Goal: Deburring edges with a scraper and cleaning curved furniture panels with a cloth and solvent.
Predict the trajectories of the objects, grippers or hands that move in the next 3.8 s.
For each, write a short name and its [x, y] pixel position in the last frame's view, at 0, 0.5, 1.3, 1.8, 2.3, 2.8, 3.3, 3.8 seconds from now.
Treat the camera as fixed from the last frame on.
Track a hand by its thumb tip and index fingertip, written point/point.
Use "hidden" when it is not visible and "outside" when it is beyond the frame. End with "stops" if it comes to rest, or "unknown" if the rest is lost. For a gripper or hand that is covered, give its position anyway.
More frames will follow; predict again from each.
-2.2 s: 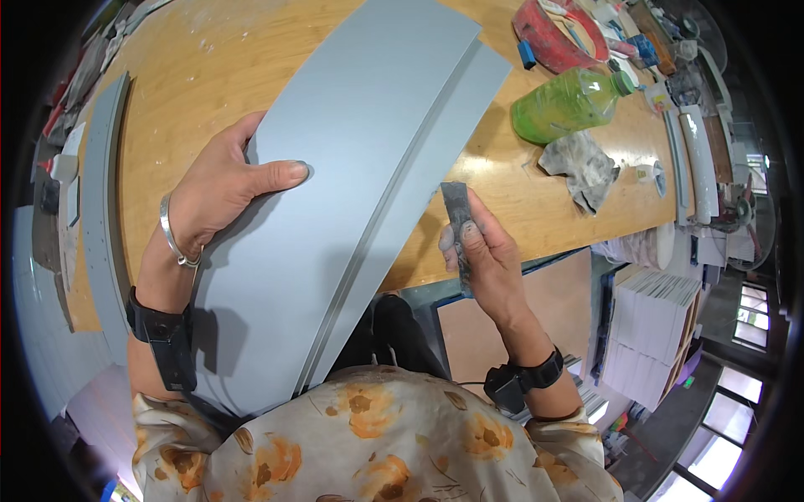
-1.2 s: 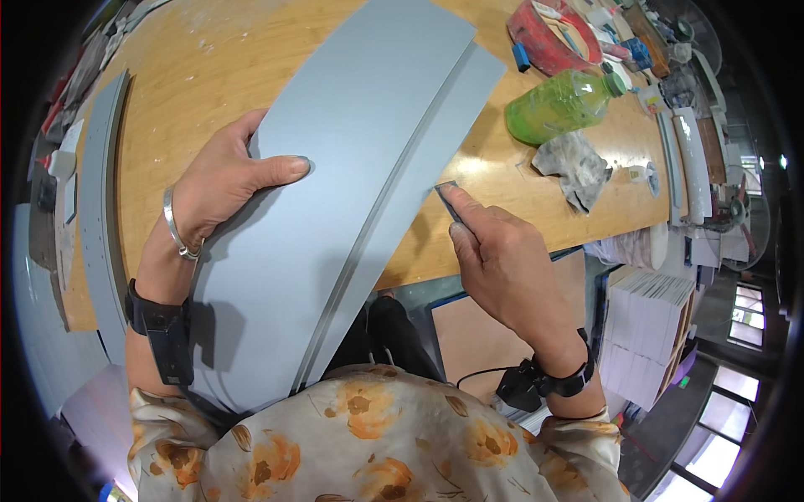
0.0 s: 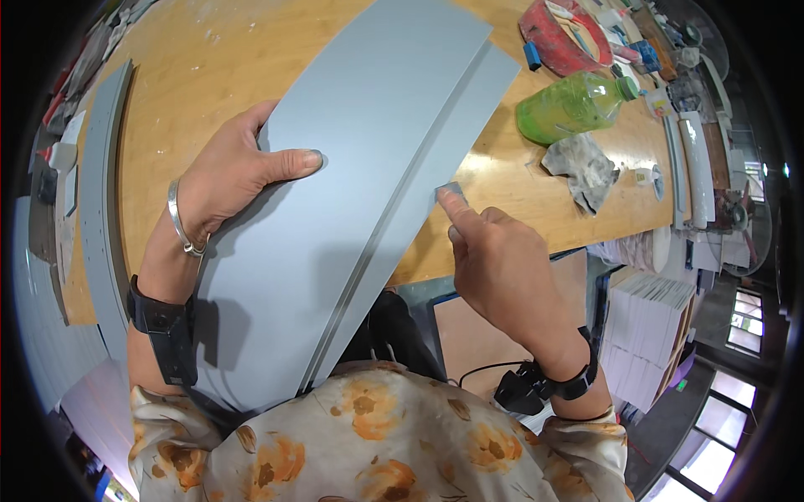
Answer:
flat metal scraper: [456, 213] [497, 218] [470, 161] [431, 196] [402, 239] [462, 190] [461, 203] [454, 155]
left hand: [330, 163]/[309, 115] [324, 161]/[296, 105] [303, 153]/[277, 110] [326, 155]/[302, 114] [323, 157]/[300, 110] [311, 152]/[291, 114] [316, 152]/[294, 111] [292, 151]/[275, 114]
right hand: [468, 245]/[456, 199] [498, 215]/[494, 177] [482, 172]/[482, 131] [458, 209]/[429, 169] [425, 260]/[393, 225] [433, 205]/[461, 159] [445, 194]/[466, 166] [416, 166]/[456, 126]

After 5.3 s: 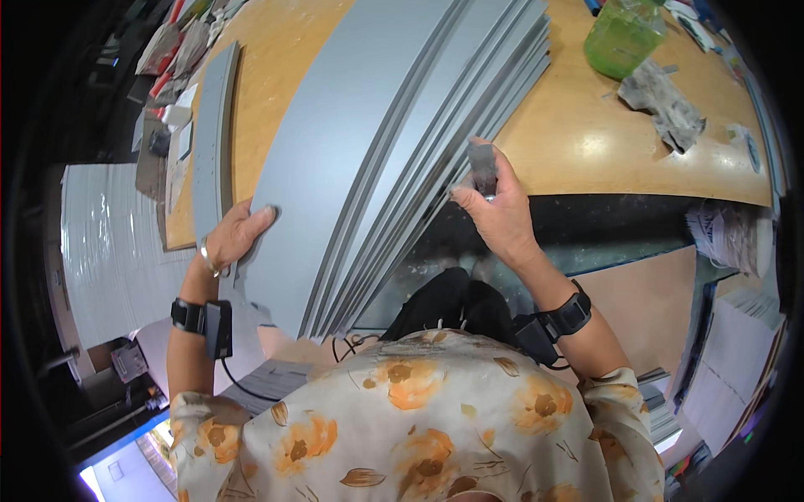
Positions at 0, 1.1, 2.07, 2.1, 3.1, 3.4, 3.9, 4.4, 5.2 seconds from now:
stack of grey furniture panels: [374, 144] [353, 171] [349, 173] [349, 173] [353, 171] [351, 174] [347, 181] [355, 169] [362, 156]
flat metal scraper: [485, 178] [420, 254] [418, 241] [416, 240] [402, 253] [403, 255] [402, 241] [394, 251] [406, 222]
left hand: [275, 213]/[281, 203] [275, 201]/[296, 185] [282, 203]/[297, 188] [283, 203]/[298, 188] [287, 196]/[302, 178] [286, 197]/[302, 178] [286, 197]/[300, 179] [285, 196]/[300, 178] [262, 172]/[283, 173]
right hand: [448, 192]/[469, 144] [421, 265]/[423, 224] [423, 261]/[425, 222] [421, 259]/[422, 223] [405, 278]/[406, 237] [409, 285]/[404, 247] [408, 273]/[399, 238] [397, 286]/[398, 240] [374, 243]/[415, 189]

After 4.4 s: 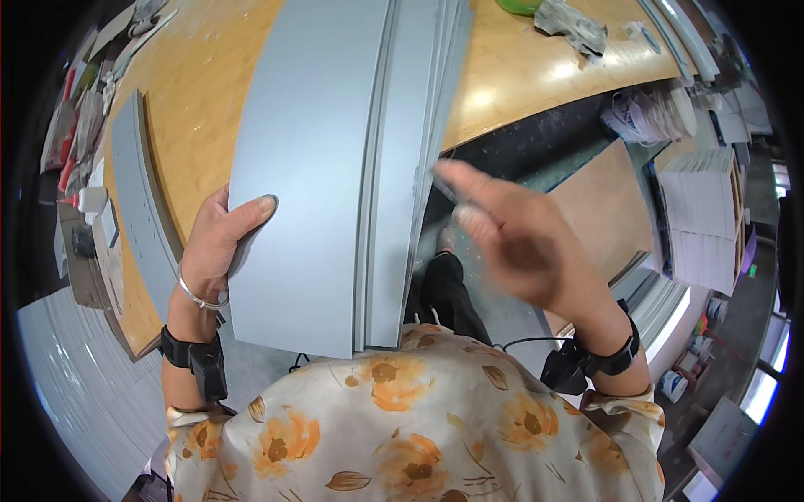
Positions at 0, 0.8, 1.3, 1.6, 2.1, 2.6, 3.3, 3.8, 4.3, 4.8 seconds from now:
stack of grey furniture panels: [342, 144] [346, 128] [350, 122] [337, 120] [364, 73] [363, 67] [336, 118] [336, 134] [342, 125] [316, 127]
flat metal scraper: [450, 192] [423, 176] [421, 168] [466, 160] [445, 100] [392, 85] [424, 117] [419, 162] [416, 196] [446, 210]
left hand: [273, 200]/[272, 184] [226, 191]/[247, 189] [217, 179]/[237, 185] [219, 176]/[238, 183] [240, 141]/[248, 138] [247, 102]/[256, 117] [185, 121]/[232, 132] [172, 154]/[235, 156] [186, 145]/[245, 151] [170, 168]/[228, 166]
right hand: [468, 227]/[449, 179] [401, 209]/[416, 142] [395, 198]/[414, 128] [438, 177]/[445, 134] [427, 108]/[435, 75] [394, 105]/[411, 65] [398, 151]/[424, 89] [390, 191]/[421, 130] [385, 228]/[424, 164] [419, 234]/[427, 189]

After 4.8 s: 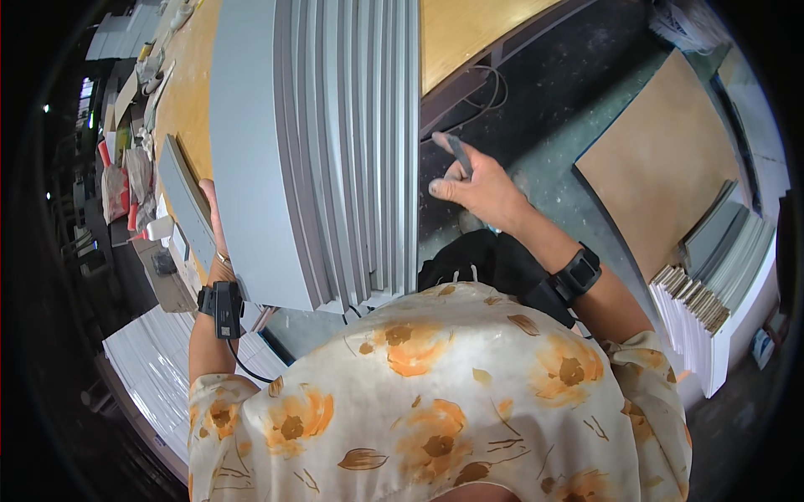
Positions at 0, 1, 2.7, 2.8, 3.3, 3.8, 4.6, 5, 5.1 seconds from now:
stack of grey furniture panels: [317, 113] [321, 138] [333, 155] [334, 156] [331, 163] stops
flat metal scraper: [461, 157] [464, 233] [437, 264] [433, 260] [425, 270] [426, 275] [402, 265] [416, 291] [417, 293]
left hand: [198, 192]/[248, 173] [228, 256]/[266, 232] [260, 191]/[279, 193] stops
right hand: [431, 189]/[439, 139] [458, 219]/[441, 192] [457, 253]/[446, 222] [458, 251]/[443, 222] [480, 264]/[461, 228] [476, 280]/[453, 246] [476, 269]/[454, 229] [461, 290]/[452, 262] [461, 287]/[446, 258]

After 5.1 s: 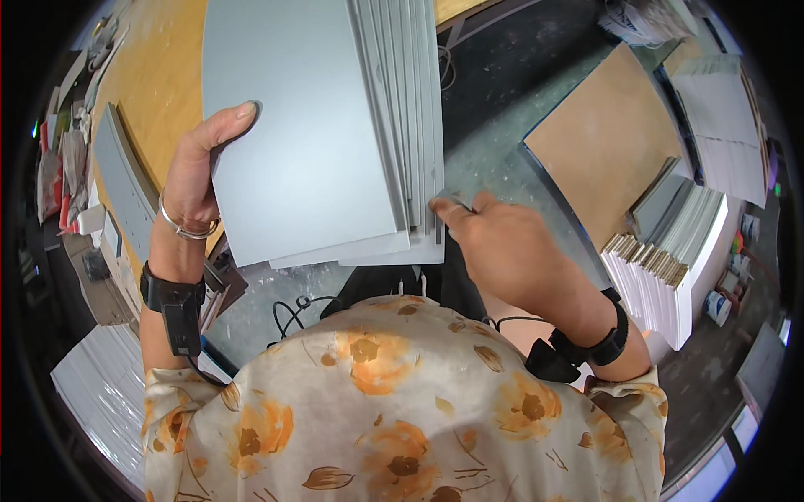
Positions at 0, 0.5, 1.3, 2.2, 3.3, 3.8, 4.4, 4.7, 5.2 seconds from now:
stack of grey furniture panels: [322, 82] [324, 91] [320, 71] outside [301, 53] [292, 79] [313, 81] [318, 89] [327, 66]
flat metal scraper: [460, 207] [447, 180] hidden outside outside stops
left hand: [248, 105]/[266, 117] [247, 102]/[266, 115] [245, 110]/[268, 121] [243, 154]/[269, 139] [285, 185]/[331, 160] [217, 211]/[264, 172] [183, 178]/[231, 177] [186, 179]/[231, 180] [218, 48]/[265, 85]
right hand: [470, 228]/[448, 197] [471, 216]/[441, 181] [503, 199]/[483, 164] outside [382, 117]/[391, 23] [416, 92]/[401, 38] [436, 72]/[453, 18] [442, 53]/[433, 21] [431, 41]/[403, 22]

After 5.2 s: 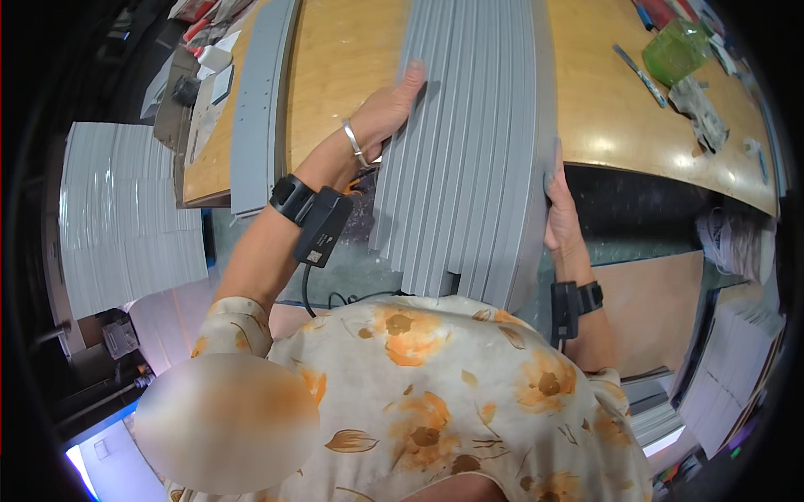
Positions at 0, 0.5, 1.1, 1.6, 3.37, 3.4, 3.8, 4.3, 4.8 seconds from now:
stack of grey furniture panels: [471, 132] [493, 128] [539, 127] [536, 119] [545, 113] [542, 113] [539, 113] [514, 103] [466, 98]
left hand: [417, 61]/[422, 101] [468, 103]/[453, 133] [487, 145]/[500, 169] [482, 178]/[479, 196] [554, 200]/[506, 127] [551, 199]/[506, 126] [537, 194]/[491, 136] [468, 165]/[476, 140] [413, 177]/[457, 183]
right hand: [545, 173]/[542, 136] [558, 196]/[529, 185] [615, 217]/[587, 199] [591, 223]/[576, 196] [571, 224]/[554, 223] [572, 225]/[554, 225] [573, 213]/[553, 211] [562, 180]/[553, 173] [515, 197]/[563, 140]

